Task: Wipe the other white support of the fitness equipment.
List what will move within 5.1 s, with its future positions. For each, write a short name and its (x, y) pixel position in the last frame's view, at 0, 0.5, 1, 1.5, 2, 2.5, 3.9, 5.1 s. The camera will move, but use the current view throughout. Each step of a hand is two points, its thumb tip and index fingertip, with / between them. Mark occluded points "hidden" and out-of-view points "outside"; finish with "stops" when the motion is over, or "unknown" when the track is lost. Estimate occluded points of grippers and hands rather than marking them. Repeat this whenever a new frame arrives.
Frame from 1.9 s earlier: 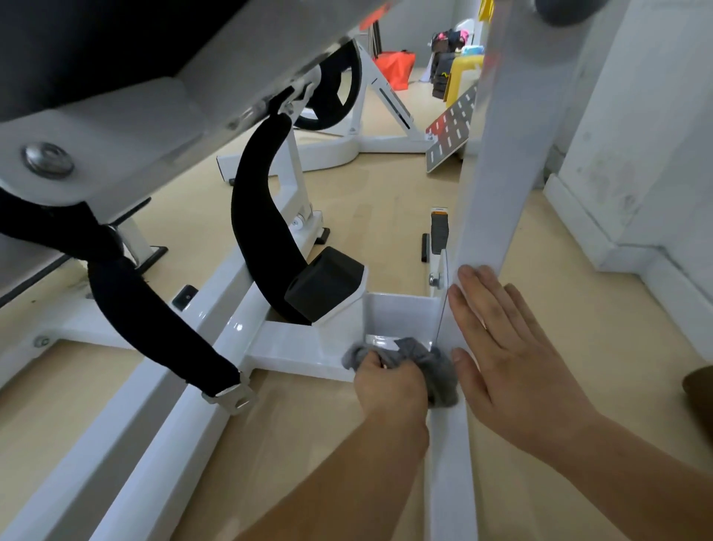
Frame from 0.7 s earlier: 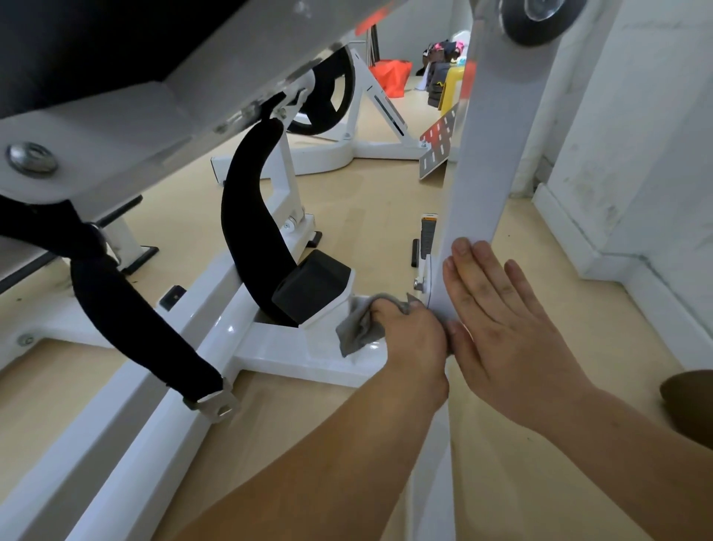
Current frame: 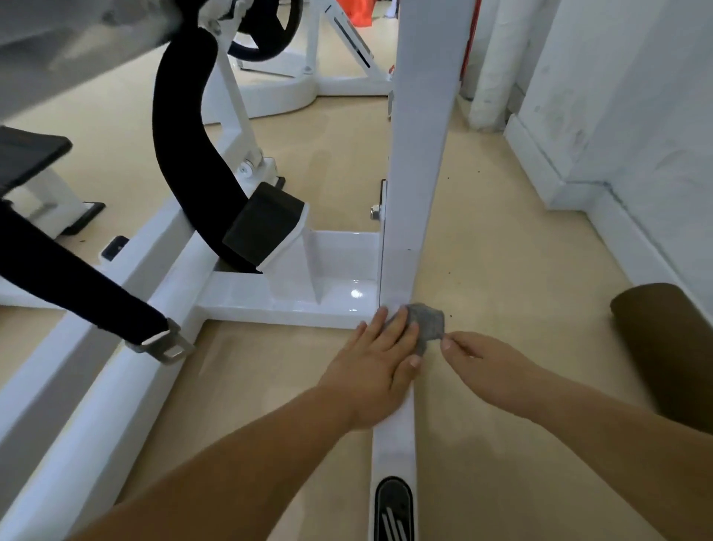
gray cleaning cloth: (421, 323) (419, 321) (418, 344) (420, 464) (394, 429) (398, 407) (377, 354) (384, 514)
left hand: (414, 354)/(414, 316) (405, 357)/(409, 317) (401, 375)/(407, 332) (397, 519)/(403, 451) (384, 454)/(369, 395) (372, 411)/(377, 419) (419, 367)/(366, 326) outside/(376, 470)
right hand: (442, 337)/(441, 360) (446, 340)/(451, 370) (450, 353)/(446, 373) (421, 392)/(418, 405) (410, 379)/(412, 393) (395, 367)/(384, 363) (434, 344)/(418, 334) (432, 464)/(420, 429)

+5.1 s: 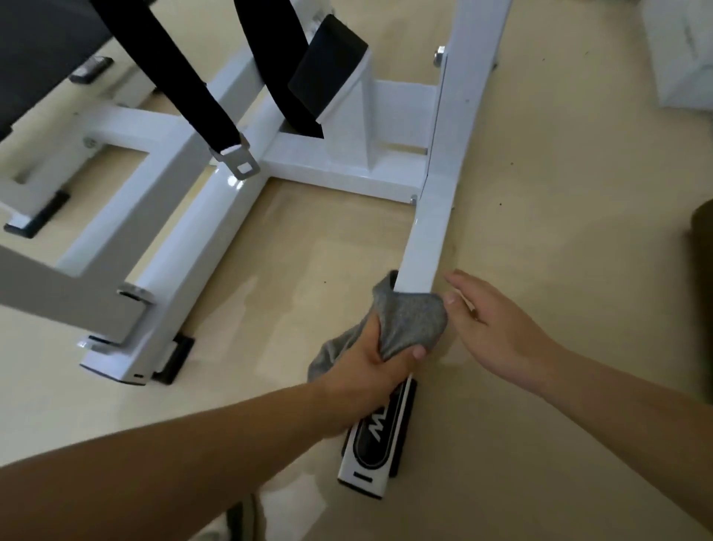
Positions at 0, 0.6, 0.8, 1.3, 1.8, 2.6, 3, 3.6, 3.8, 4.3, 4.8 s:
gray cleaning cloth: (396, 323) (370, 409) (385, 361) (445, 280) (487, 290) (437, 243) (443, 212) (414, 331) (399, 398) (398, 401) (447, 210)
left hand: (425, 349)/(396, 297) (400, 432)/(378, 377) (410, 354)/(379, 307) (453, 290)/(474, 262) (452, 244)/(453, 207) (378, 246)/(370, 226) (374, 261)/(366, 242) (363, 323)/(360, 302) (352, 347)/(353, 327) (346, 336)/(347, 318) (366, 269)/(365, 253)
right hand: (443, 294)/(441, 277) (420, 318)/(411, 326) (441, 328)/(432, 331) (491, 261)/(474, 243) (518, 232)/(501, 229) (410, 255)/(447, 219) (411, 220)/(448, 191) (367, 349)/(424, 304) (340, 425)/(399, 368) (337, 431)/(400, 375) (418, 213)/(463, 193)

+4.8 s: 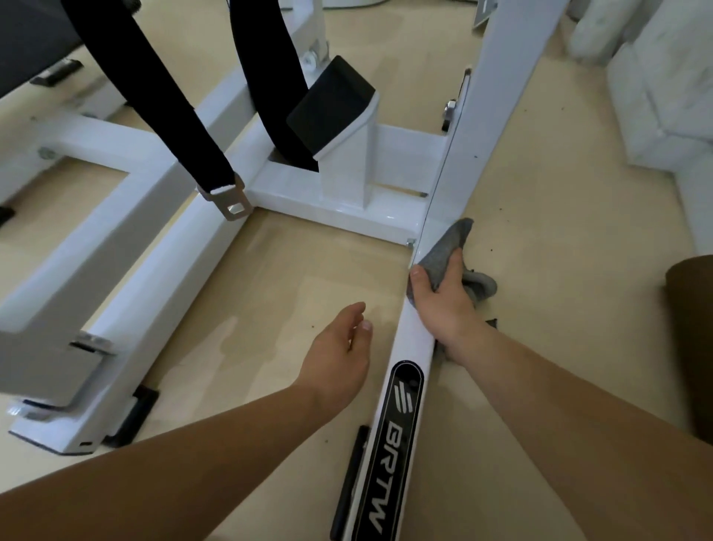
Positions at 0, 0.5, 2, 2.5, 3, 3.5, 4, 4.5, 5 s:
gray cleaning cloth: (448, 259) (436, 346) outside outside outside outside outside outside outside
left hand: (364, 319)/(361, 299) (352, 336)/(349, 319) (58, 506)/(101, 507) outside outside outside outside (94, 432)/(32, 418) outside
right hand: (419, 261)/(463, 242) (384, 370)/(433, 322) (76, 434)/(107, 490) outside/(64, 385) outside outside (60, 374)/(82, 409) (63, 365)/(81, 404) (64, 373)/(80, 413)

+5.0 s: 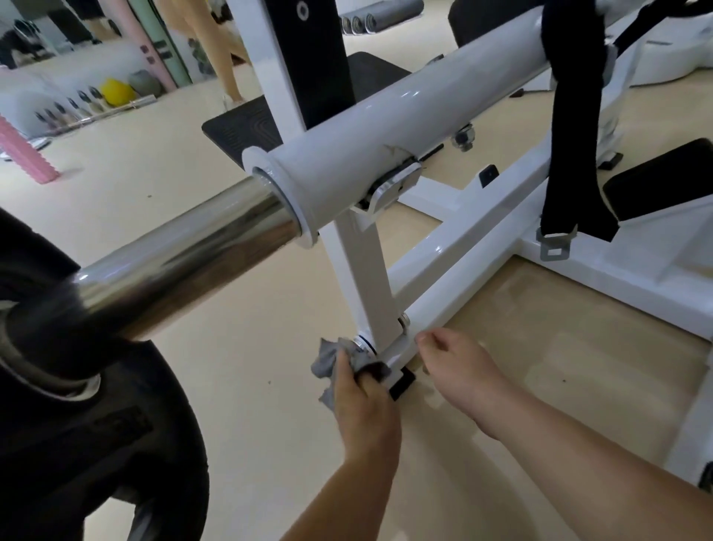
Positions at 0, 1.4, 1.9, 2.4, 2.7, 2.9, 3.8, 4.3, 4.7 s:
gray cleaning cloth: (340, 363) (444, 379) (588, 492) (614, 506) (660, 452) outside outside outside outside
left hand: (361, 367)/(362, 341) (431, 344)/(449, 339) (578, 455)/(584, 464) outside/(688, 464) outside outside outside outside outside
right hand: (423, 331)/(423, 362) (439, 317)/(419, 317) (587, 419)/(590, 446) outside outside outside outside outside outside

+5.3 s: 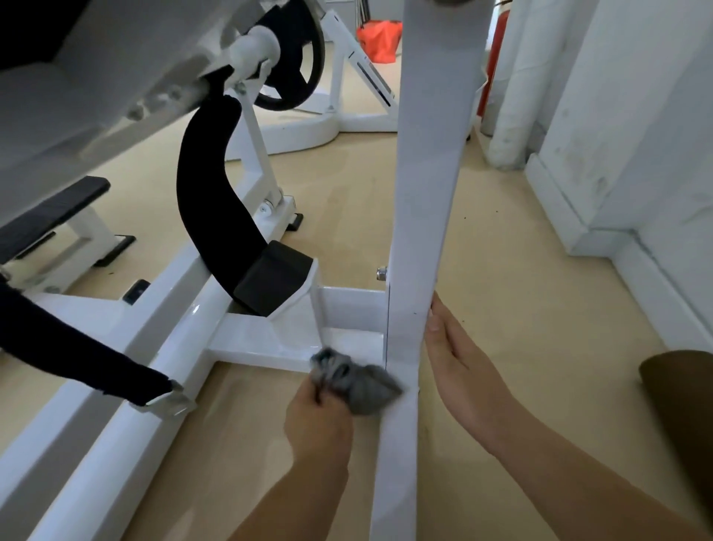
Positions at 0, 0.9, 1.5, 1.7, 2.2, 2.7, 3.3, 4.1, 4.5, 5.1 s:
gray cleaning cloth: (354, 382) (348, 362) (319, 354) (360, 363) (364, 362) (403, 346) (422, 163) (414, 194) (399, 288) (399, 346)
left hand: (323, 387)/(334, 373) (358, 355)/(345, 357) (331, 347)/(295, 359) (366, 352)/(354, 369) (358, 380)/(365, 372) (386, 336)/(402, 326) (433, 129)/(345, 124) (430, 176)/(360, 152) (415, 277)/(383, 235) (431, 336)/(371, 336)
right hand: (432, 314)/(425, 285) (395, 376)/(407, 367) (399, 376)/(412, 374) (397, 378)/(408, 359) (404, 385)/(412, 359) (450, 325)/(440, 316) (541, 155)/(514, 180) (512, 168)/(488, 171) (482, 263)/(470, 296) (471, 314)/(457, 344)

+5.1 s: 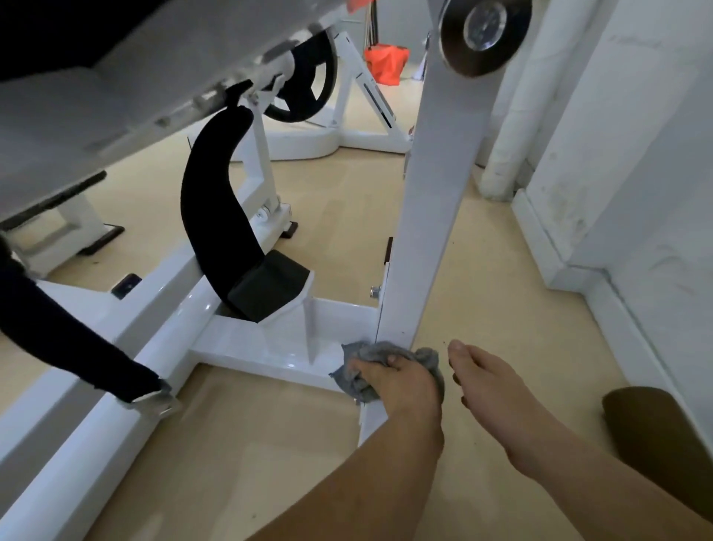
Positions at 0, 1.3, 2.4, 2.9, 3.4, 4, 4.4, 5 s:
gray cleaning cloth: (384, 363) (500, 155) (417, 319) (395, 365) (384, 382) (408, 407) (434, 441) (356, 359)
left hand: (416, 356)/(359, 351) (419, 153)/(392, 133) (419, 287)/(382, 281) (382, 329)/(358, 311) (380, 347)/(354, 323) (390, 372)/(375, 370) (436, 379)/(444, 403) (348, 332)/(356, 351)
right hand: (457, 339)/(441, 365) (551, 105)/(478, 127) (441, 283)/(409, 281) (420, 331)/(403, 332) (414, 345)/(394, 359) (422, 351)/(407, 375) (456, 359)/(399, 385) (414, 364)/(400, 374)

